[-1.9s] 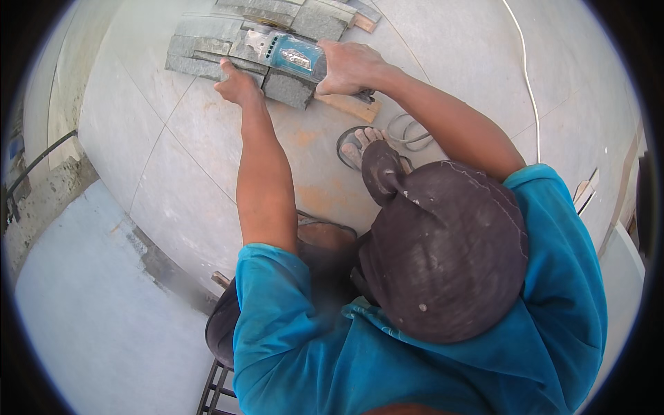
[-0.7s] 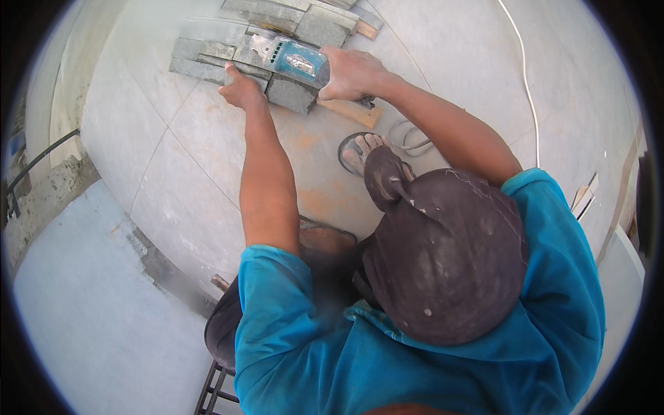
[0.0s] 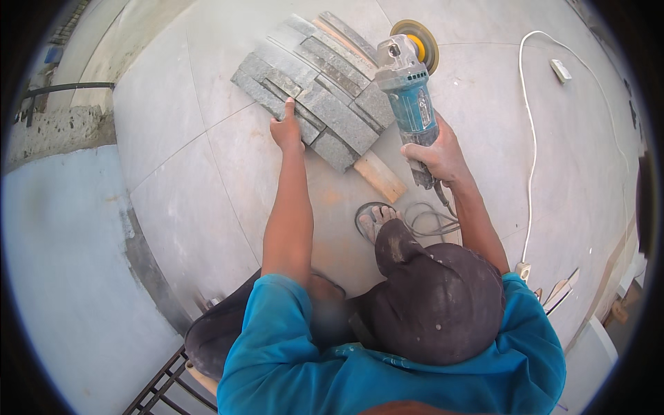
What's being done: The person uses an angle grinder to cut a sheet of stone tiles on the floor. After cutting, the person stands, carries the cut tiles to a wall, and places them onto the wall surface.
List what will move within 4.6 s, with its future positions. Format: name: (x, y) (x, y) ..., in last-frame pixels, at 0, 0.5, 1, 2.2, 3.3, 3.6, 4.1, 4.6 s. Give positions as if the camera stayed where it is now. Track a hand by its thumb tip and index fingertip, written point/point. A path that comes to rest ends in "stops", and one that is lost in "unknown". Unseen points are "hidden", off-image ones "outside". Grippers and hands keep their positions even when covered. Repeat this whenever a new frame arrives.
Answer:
teal angle grinder: (412, 102) (455, 65) (497, 69) (508, 70) (488, 78) (485, 78) (489, 78) (483, 72)
gray mesh-backed stone tile sheet: (314, 91) (318, 80) (315, 69) (331, 75) (323, 99) stops
left hand: (289, 98)/(275, 118) (298, 69)/(286, 78) (309, 37)/(291, 36) (313, 70)/(331, 62) (293, 94)/(312, 77) (287, 95)/(309, 76) (279, 99)/(303, 77) (276, 103)/(265, 92)
right hand: (406, 148)/(410, 118) (442, 100)/(446, 81) (481, 98)/(481, 83) (493, 95)/(488, 84) (472, 101)/(469, 81) (471, 105)/(463, 92) stops

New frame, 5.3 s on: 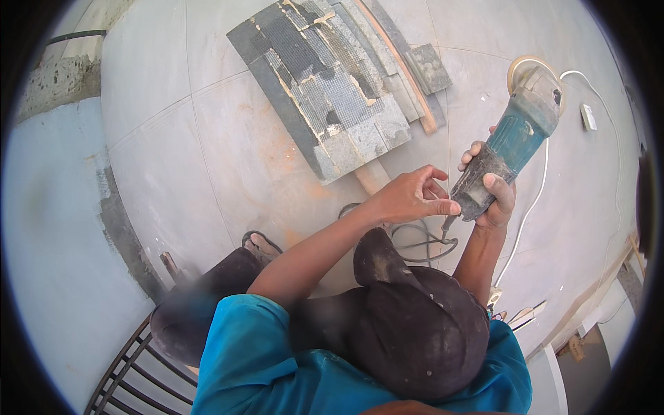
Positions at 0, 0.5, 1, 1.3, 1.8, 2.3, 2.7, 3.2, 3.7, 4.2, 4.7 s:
teal angle grinder: (514, 143) (506, 151) (489, 171) (522, 223) (426, 162) (419, 153) (412, 155) (411, 154) (410, 153) (408, 148) (404, 141)
left hand: (456, 209)/(442, 182) (458, 215)/(438, 182) (453, 268)/(439, 221) (266, 97)/(237, 102) (306, 101)/(288, 105) (306, 99)/(289, 103) (304, 102)/(291, 104) (303, 102)/(291, 106) (303, 103)/(291, 106) (303, 105)/(290, 109) (302, 104)/(292, 113)
right hand: (490, 175)/(484, 132) (482, 139)/(506, 123) (460, 176)/(480, 154) (497, 229)/(524, 207) (412, 184)/(424, 160) (406, 171)/(416, 148) (401, 173)/(412, 148) (399, 172)/(411, 148) (399, 171)/(410, 147) (396, 166)/(408, 144) (392, 159)/(405, 138)

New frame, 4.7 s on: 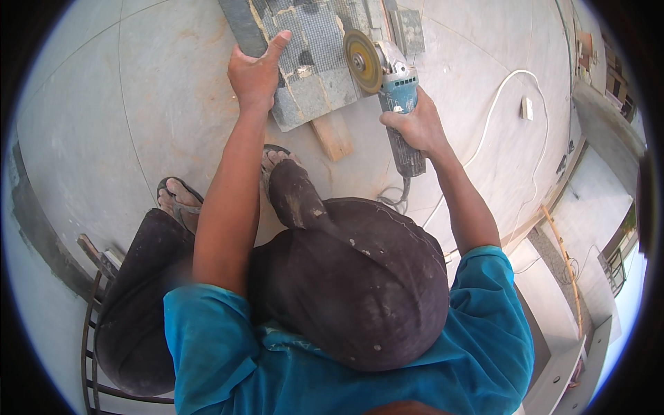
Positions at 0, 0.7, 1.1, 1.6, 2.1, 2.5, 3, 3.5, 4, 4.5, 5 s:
teal angle grinder: (398, 100) (394, 85) (393, 78) (391, 64) (386, 55) (388, 65) (392, 80) (394, 98) (392, 84) (386, 58) (381, 48)
right hand: (386, 116)/(395, 96) (380, 101)/(388, 81) (377, 98)/(385, 77) (375, 85)/(383, 66) (371, 76)/(379, 58) (372, 85)/(381, 68) (377, 101)/(384, 80) (382, 119)/(390, 96) (378, 105)/(386, 85) (370, 80)/(379, 64) (366, 69)/(375, 53)

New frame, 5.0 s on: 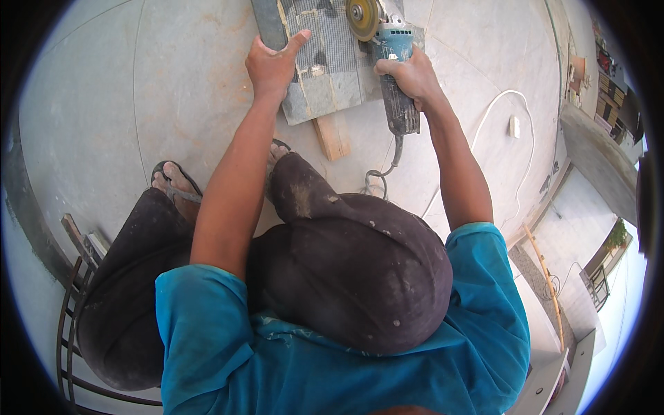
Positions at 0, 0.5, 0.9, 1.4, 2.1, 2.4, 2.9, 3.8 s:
teal angle grinder: (394, 51) (398, 68) (401, 90) (402, 110) (422, 46) (418, 31) outside outside
gray mesh-backed stone tile sheet: (324, 33) (324, 32) (324, 34) (323, 32) (321, 12) (317, 13) (314, 10) (309, 14)
right hand: (379, 67)/(387, 56) (384, 86)/(391, 73) (387, 109)/(394, 93) (390, 128)/(397, 111) (407, 57)/(410, 44) (404, 44)/(408, 29) (377, 7)/outside (371, 11)/outside

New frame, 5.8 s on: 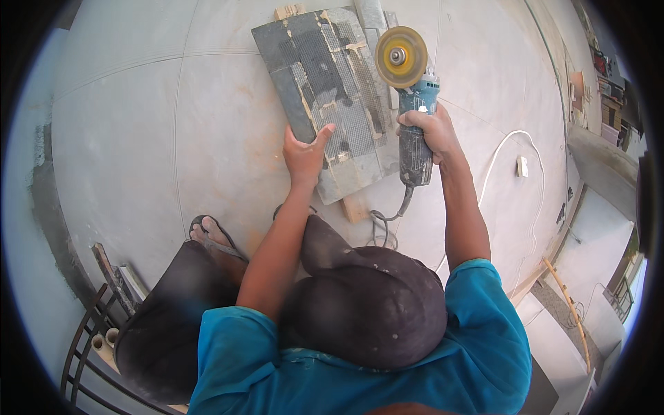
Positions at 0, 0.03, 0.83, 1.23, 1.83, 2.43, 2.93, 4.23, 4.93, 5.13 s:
teal angle grinder: (416, 105) (423, 111) (484, 194) (498, 208) (479, 224) (470, 211) (464, 199) (425, 161) (422, 157) (421, 155)
gray mesh-backed stone tile sheet: (331, 102) (332, 102) (376, 94) (448, 84) (434, 105) (389, 95) (353, 98) (353, 113) stops
left hand: (331, 126)/(305, 120) (332, 127)/(305, 120) (366, 90)/(350, 87) (444, 87)/(430, 64) (419, 81)/(439, 89) (366, 73)/(393, 87) (314, 74)/(351, 91) (352, 114)/(319, 111) stops
right hand: (401, 115)/(402, 103) (409, 124)/(409, 112) (479, 197)/(476, 188) (492, 216)/(489, 207) (475, 227)/(469, 220) (467, 215)/(460, 208) (459, 203)/(453, 196) (415, 177)/(418, 160) (411, 173)/(415, 159) (411, 171)/(415, 158)

